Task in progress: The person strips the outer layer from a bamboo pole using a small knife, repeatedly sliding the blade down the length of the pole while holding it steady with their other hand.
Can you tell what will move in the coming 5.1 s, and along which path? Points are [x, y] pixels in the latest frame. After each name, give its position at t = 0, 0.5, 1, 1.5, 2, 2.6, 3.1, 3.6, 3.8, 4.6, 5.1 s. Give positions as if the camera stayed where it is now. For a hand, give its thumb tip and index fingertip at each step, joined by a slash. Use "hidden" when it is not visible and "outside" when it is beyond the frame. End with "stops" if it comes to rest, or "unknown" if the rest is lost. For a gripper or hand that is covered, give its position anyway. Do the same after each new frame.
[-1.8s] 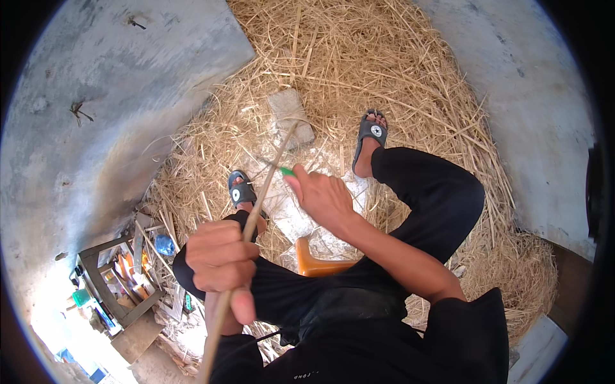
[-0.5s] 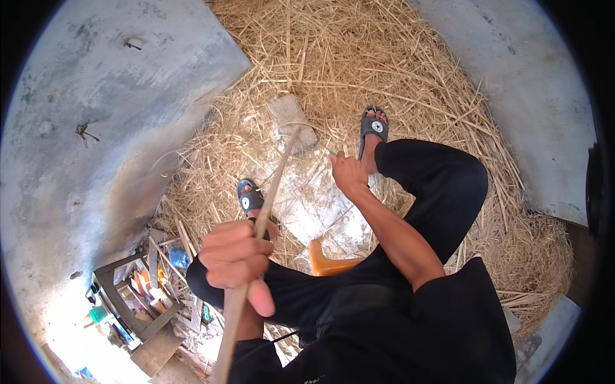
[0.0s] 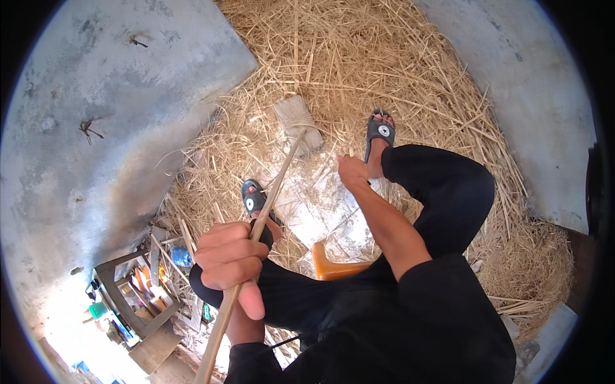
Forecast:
long bamboo strip: [260, 221] [240, 221] [255, 230] [242, 221] [254, 220] [256, 216] [242, 222] [235, 221] [243, 224] [259, 225] [244, 214]
small green-handled knife: [339, 157] [285, 172] [305, 138] [324, 142] [316, 143] [318, 143] [289, 169] [314, 173] [292, 184] [316, 159] [276, 178]
left hand: [256, 323]/[255, 264] [233, 310]/[238, 253] [244, 316]/[246, 257] [222, 310]/[228, 254] [239, 324]/[244, 260] [242, 326]/[248, 268] [235, 320]/[241, 255] [224, 313]/[234, 252] [233, 316]/[242, 253] [251, 319]/[251, 260] [208, 260]/[226, 242]
right hand: [335, 157]/[341, 160] [293, 179]/[306, 179] [305, 140]/[314, 144] [322, 133]/[322, 146] [315, 144]/[324, 147] [318, 141]/[325, 144] [296, 176]/[304, 173] [316, 188]/[327, 189] [300, 193]/[313, 192] [312, 162]/[323, 161] [283, 189]/[293, 186]

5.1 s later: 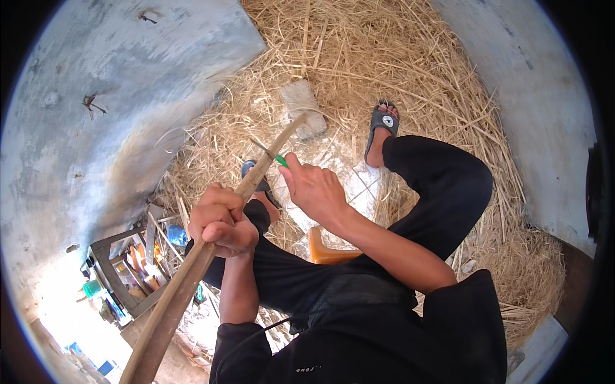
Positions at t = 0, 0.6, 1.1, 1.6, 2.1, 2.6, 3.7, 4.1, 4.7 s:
long bamboo strip: [246, 188] [264, 189] [242, 179] [244, 182] [239, 185] [233, 195] [252, 191] [237, 184] [246, 178]
small green-handled knife: [279, 158] [307, 122] [314, 127] [310, 127] [310, 123] [309, 128] [319, 141] [275, 157] [278, 166]
left hand: [207, 233]/[226, 217] [223, 231]/[241, 221] [180, 211]/[208, 213] [186, 224]/[216, 220] [180, 238]/[208, 219] [170, 254]/[198, 226] [219, 248]/[237, 221] [213, 255]/[229, 219] [209, 211]/[224, 204]
right hand: [285, 169]/[295, 167] [306, 128]/[312, 129] [311, 120]/[311, 132] [310, 132]/[318, 132] [308, 125]/[314, 126] [311, 124]/[318, 129] [324, 148]/[330, 154] [289, 164]/[298, 162] [288, 177]/[294, 174]

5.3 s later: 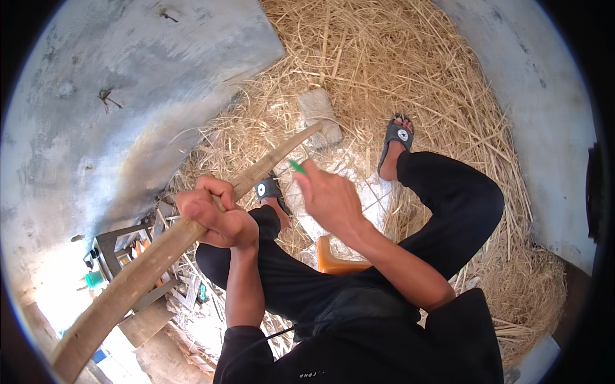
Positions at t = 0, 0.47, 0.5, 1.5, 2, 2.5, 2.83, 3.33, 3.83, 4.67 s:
long bamboo strip: [241, 184] [268, 191] [264, 191] [257, 189] [263, 200] [259, 191] [268, 203] [259, 186] [257, 200] [279, 205]
small green-handled knife: [294, 164] [347, 146] [341, 142] [295, 167] [348, 149] [308, 146] [342, 145] [306, 151] [305, 166] [316, 161]
left hand: [188, 204]/[214, 204] [221, 239]/[246, 224] [221, 240]/[245, 224] [211, 216]/[233, 219] [219, 221]/[238, 230] [202, 213]/[230, 224] [225, 231]/[247, 235] [203, 205]/[230, 213] [227, 215]/[240, 215] [251, 251]/[263, 232]
right hand: [302, 176]/[312, 174] [349, 157]/[353, 160] [343, 156]/[348, 159] [297, 176]/[308, 176] [345, 153]/[352, 155] [314, 151]/[322, 154] [338, 145]/[344, 146] [309, 157]/[316, 157] [313, 175]/[322, 175] [320, 173]/[331, 172]

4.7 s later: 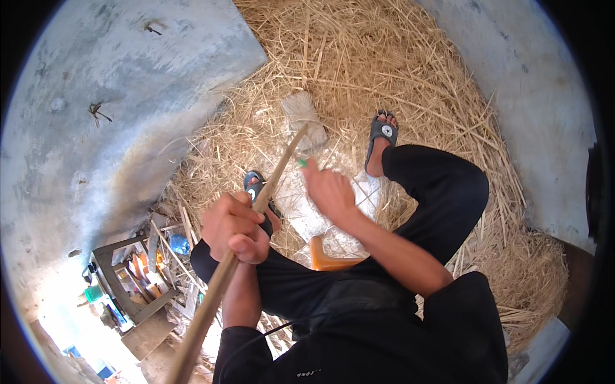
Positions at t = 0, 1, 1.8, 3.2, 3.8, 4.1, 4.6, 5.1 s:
long bamboo strip: [261, 202] [253, 199] [266, 201] [258, 196] [258, 190] [248, 189] stops
small green-handled knife: [301, 161] [281, 165] [318, 144] [314, 145] [311, 136] [316, 140] [324, 142] [312, 129]
left hand: [236, 245]/[250, 230] [227, 238]/[241, 230] [254, 250]/[257, 236] [255, 260]/[259, 219] [240, 259]/[251, 217] [221, 252]/[241, 213] [222, 254]/[244, 215] [221, 245]/[242, 212]
right hand: [305, 173]/[316, 172] [286, 173]/[297, 172] [318, 137]/[316, 148] [313, 145]/[310, 156] [309, 142]/[315, 144] [318, 136]/[312, 147] [321, 145]/[326, 148] [313, 135]/[317, 130]

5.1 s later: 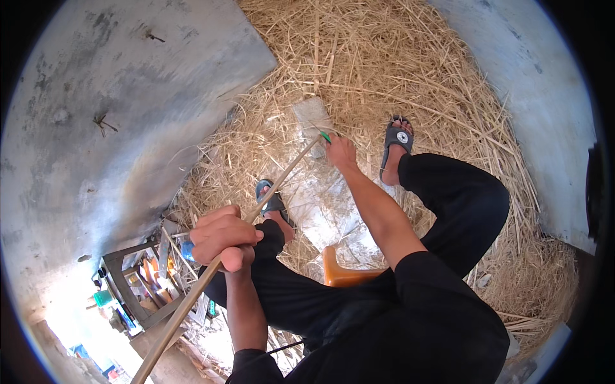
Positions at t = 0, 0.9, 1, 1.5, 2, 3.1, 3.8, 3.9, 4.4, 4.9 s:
long bamboo strip: [255, 211] [254, 211] [262, 213] [268, 213] [279, 217] [259, 197] [276, 205] [281, 200] [273, 196] [276, 198]
small green-handled knife: [325, 136] [324, 153] [308, 170] [330, 156] [347, 164] [301, 184] [325, 161] [310, 172] [331, 152] [328, 153]
left hand: [228, 274]/[252, 233] [240, 237]/[256, 221] [252, 245]/[262, 226] [269, 253]/[273, 230] [283, 276]/[285, 242] [252, 195]/[248, 202] [264, 201]/[261, 221] [262, 199]/[260, 220] [241, 201]/[252, 219] [247, 200]/[252, 220]
right hand: [326, 143]/[331, 137] [325, 158]/[329, 159] [316, 177]/[322, 180] [337, 167]/[338, 168] [349, 167]/[356, 173] [308, 191]/[319, 193] [328, 174]/[331, 177] [314, 180]/[322, 182] [331, 161]/[334, 162] [326, 156]/[332, 161]

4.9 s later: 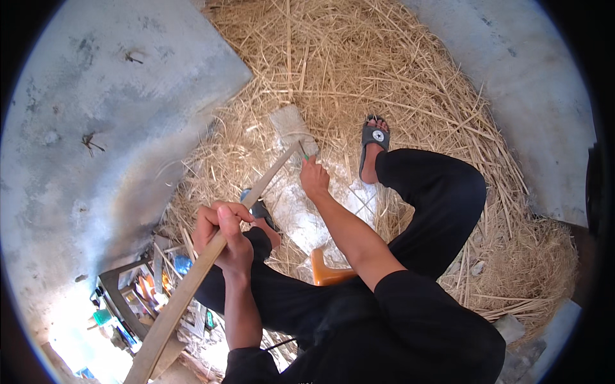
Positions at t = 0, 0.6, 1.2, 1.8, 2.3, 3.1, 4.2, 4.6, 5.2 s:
long bamboo strip: [248, 202] [238, 202] [225, 216] [247, 209] [241, 208] [235, 206] [222, 191] [218, 192] [234, 202]
small green-handled knife: [307, 157] [293, 165] [280, 169] [284, 183] [288, 182] [292, 159] [303, 149] [262, 170] [346, 166]
left hand: [221, 205]/[228, 224] [211, 208]/[215, 217] [217, 207]/[217, 215] [238, 217]/[232, 218] [225, 214]/[227, 216] [211, 204]/[218, 211] [198, 183]/[212, 193] [196, 185]/[212, 197] [205, 197]/[221, 210]
right hand: [304, 161]/[311, 165] [297, 174]/[299, 175] [284, 178]/[294, 176] [289, 193]/[296, 189] [290, 190]/[296, 188] [292, 168]/[302, 170] [302, 153]/[307, 156] [265, 179]/[276, 178] [342, 168]/[342, 162]

